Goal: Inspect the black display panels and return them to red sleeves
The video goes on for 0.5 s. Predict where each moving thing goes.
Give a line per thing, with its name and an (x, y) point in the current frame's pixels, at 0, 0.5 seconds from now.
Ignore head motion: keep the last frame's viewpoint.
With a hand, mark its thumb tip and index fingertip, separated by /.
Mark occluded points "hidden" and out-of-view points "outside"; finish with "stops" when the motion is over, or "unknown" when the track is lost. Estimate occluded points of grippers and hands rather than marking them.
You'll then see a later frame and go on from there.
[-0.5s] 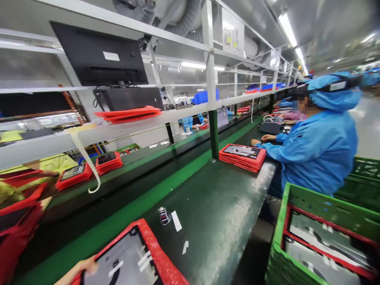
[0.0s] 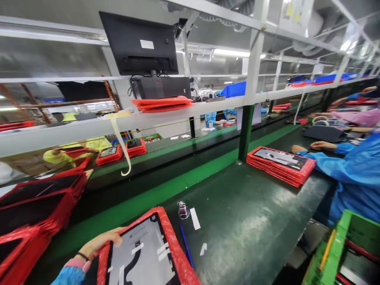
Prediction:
stack of display panels in red sleeves: (142, 255) (137, 271)
left hand: (121, 239)/(127, 234) (98, 271)/(94, 276)

